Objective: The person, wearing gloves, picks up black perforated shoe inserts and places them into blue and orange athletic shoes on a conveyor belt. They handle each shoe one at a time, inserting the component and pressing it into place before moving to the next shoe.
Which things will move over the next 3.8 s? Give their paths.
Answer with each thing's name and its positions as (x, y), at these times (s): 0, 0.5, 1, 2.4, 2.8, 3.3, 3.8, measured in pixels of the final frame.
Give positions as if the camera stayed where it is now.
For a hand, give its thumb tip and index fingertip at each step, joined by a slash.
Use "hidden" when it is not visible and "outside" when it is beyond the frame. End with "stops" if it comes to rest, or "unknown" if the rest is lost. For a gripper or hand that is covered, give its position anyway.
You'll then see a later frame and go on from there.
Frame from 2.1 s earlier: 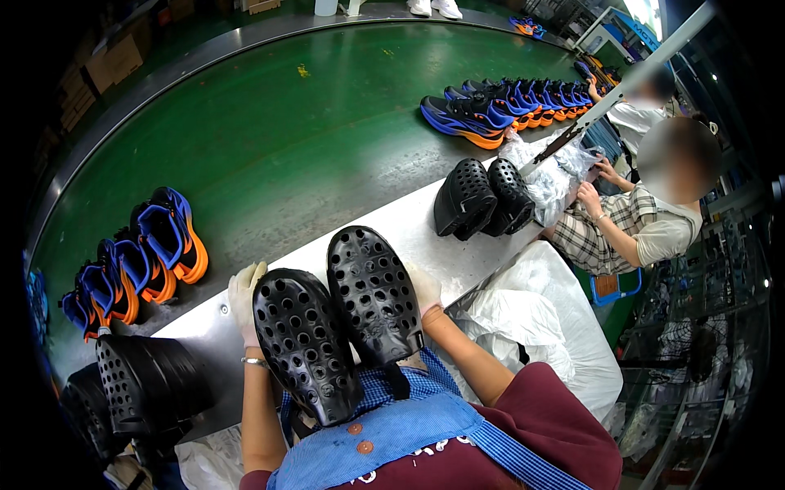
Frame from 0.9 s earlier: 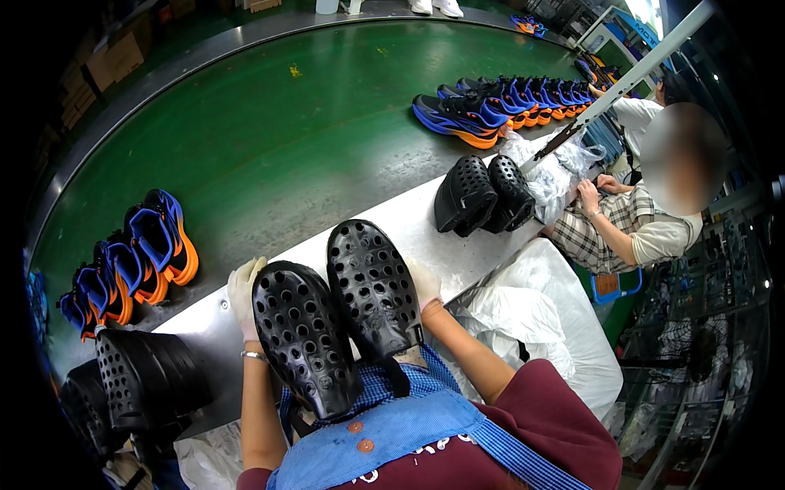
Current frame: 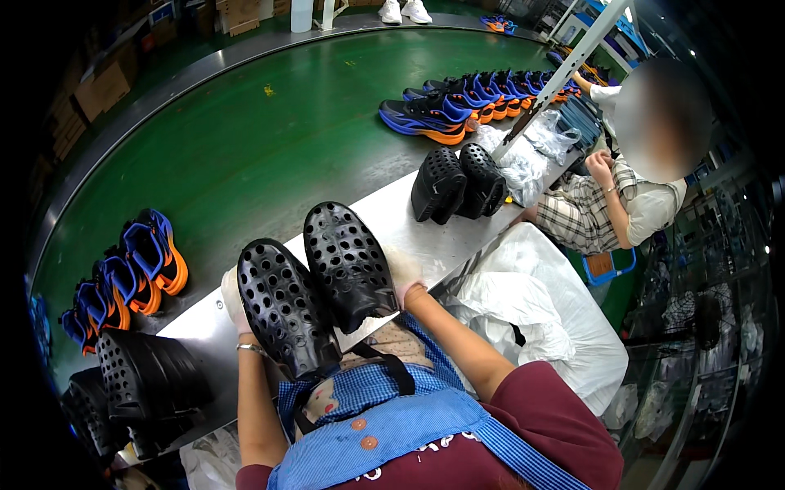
left hand: (257, 280)/(255, 266) (255, 286)/(252, 272) (243, 295)/(239, 282) (256, 270)/(253, 260) (261, 265)/(258, 255) stops

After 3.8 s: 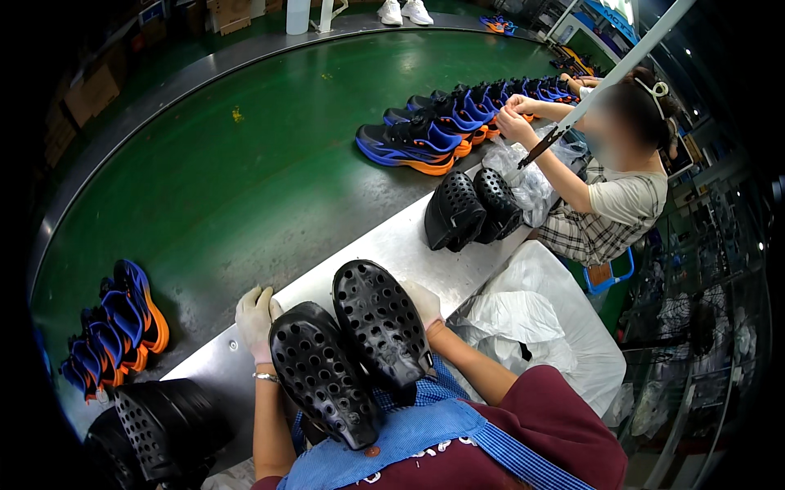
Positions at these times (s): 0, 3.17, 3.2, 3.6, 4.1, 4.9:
blue and orange athletic shoe: (406, 146) (406, 146) (406, 146) (406, 146) (406, 146) (373, 166)
blue and orange athletic shoe: (428, 126) (428, 126) (428, 126) (428, 126) (428, 126) (397, 141)
right hand: (389, 295)/(387, 290) (391, 292)/(387, 288) (391, 292)/(387, 288) (392, 291)/(388, 287) (392, 290)/(388, 286) (418, 154)/(436, 139)

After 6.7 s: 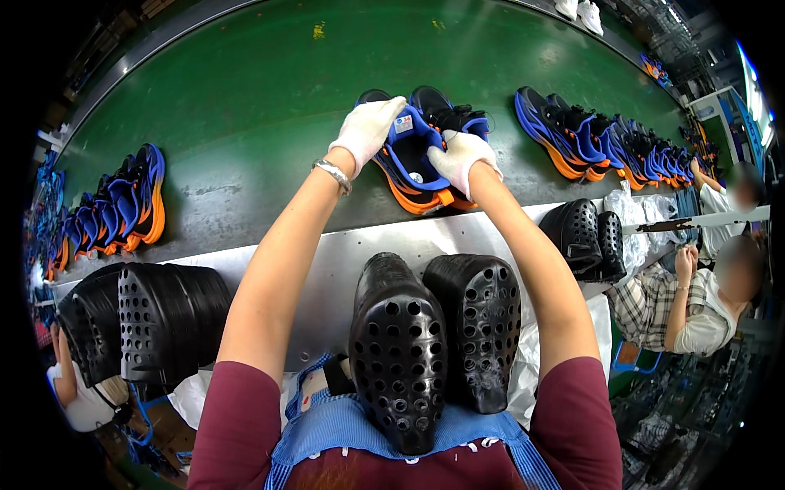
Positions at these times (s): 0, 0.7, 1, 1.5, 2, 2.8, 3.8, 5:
blue and orange athletic shoe: (405, 157) (397, 168) (397, 168) (397, 168) (397, 168) (397, 168) (397, 168) (317, 157)
blue and orange athletic shoe: (451, 132) (454, 165) stops
black perforated shoe insert: (584, 229) (584, 229) (584, 229) (579, 227) (604, 239) (335, 160) (355, 178) hidden
left hand: (390, 115)/(398, 103) (334, 204)/(346, 200) (351, 210)/(363, 206) (341, 215)/(352, 213) (334, 207)/(346, 206) (275, 92)/(305, 76) (325, 186)/(323, 181) (362, 201)/(354, 204)
right hand: (434, 149)/(442, 146) (628, 232)/(627, 222) (583, 253)/(598, 232) (576, 248)/(590, 230) (599, 261)/(611, 251) (385, 204)/(403, 165) (389, 158)/(417, 154) (317, 157)/(330, 151)

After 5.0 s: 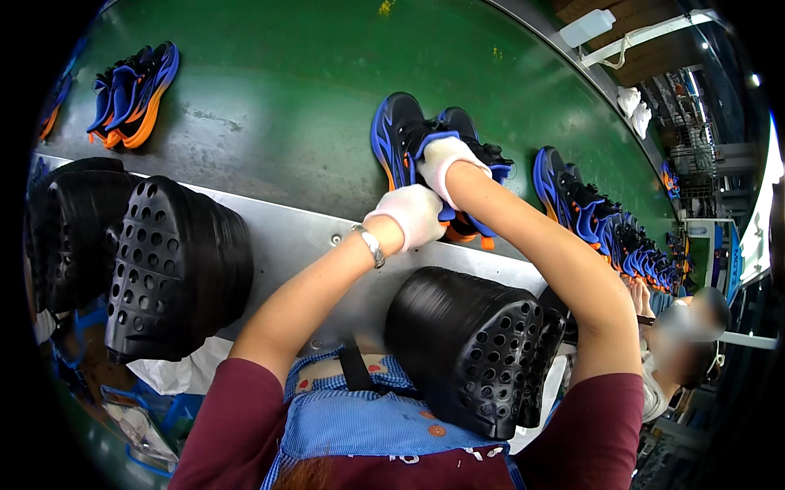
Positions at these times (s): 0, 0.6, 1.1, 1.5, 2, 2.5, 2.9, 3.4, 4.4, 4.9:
blue and orange athletic shoe: (407, 157) (404, 148) (372, 116) (342, 105) stops
blue and orange athletic shoe: (476, 159) (476, 159) (476, 159) (424, 152) (438, 143) (468, 144) (444, 126) (427, 126) (408, 126) (389, 98)
black perforated shoe insert: hidden hidden (588, 311) (586, 307) (599, 330) (488, 170) (491, 190) (447, 146) hidden hidden
left hand: (441, 219)/(429, 217) (428, 212)/(406, 206) (361, 161)/(365, 128) (451, 227)/(460, 202) (455, 195)/(463, 167) (525, 208)/(528, 186) (476, 209)/(464, 190) (452, 197)/(445, 180) (444, 186)/(423, 181) (448, 172)/(467, 131)
right hand: (414, 159)/(421, 157) (511, 183)/(507, 167) (599, 326)/(608, 323) (582, 330)/(596, 329) (614, 334)/(630, 333) (545, 266)/(562, 233) (526, 226)/(535, 224) (453, 148)/(470, 149) (591, 229)/(590, 223) (587, 320)/(599, 316)

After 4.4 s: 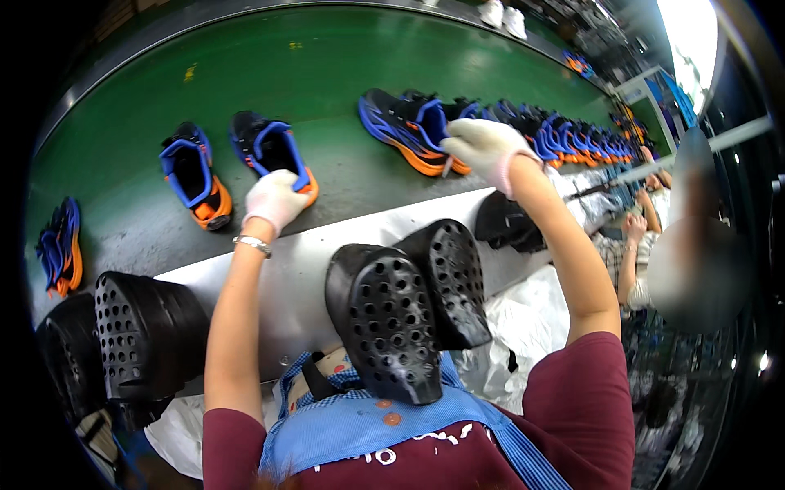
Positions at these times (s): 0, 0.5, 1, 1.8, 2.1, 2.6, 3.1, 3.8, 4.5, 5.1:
blue and orange athletic shoe: (275, 157) (247, 146) (233, 157) stops
blue and orange athletic shoe: (406, 131) (406, 131) (405, 131) (340, 150) (345, 142) (326, 138) stops
black perforated shoe insert: (509, 213) (509, 213) (516, 207) (536, 200) (456, 155) (364, 163) (368, 144) (338, 144) hidden hidden
left hand: (313, 187)/(299, 193) (300, 176)/(298, 137) (416, 179)/(427, 141) (350, 178)/(347, 161) (403, 146)/(397, 125) (351, 152)/(358, 139) (358, 189)/(354, 172) (358, 186)/(351, 178) (363, 187)/(346, 191) (362, 177)/(341, 194)
right hand: (446, 144)/(452, 140) (524, 227)/(539, 217) (513, 218)/(531, 217) (538, 222)/(553, 212) (487, 185)/(489, 152) (402, 176)/(418, 173) (391, 128)/(416, 122) (343, 139)/(366, 141) (328, 140)/(334, 136) (389, 130)/(395, 126)

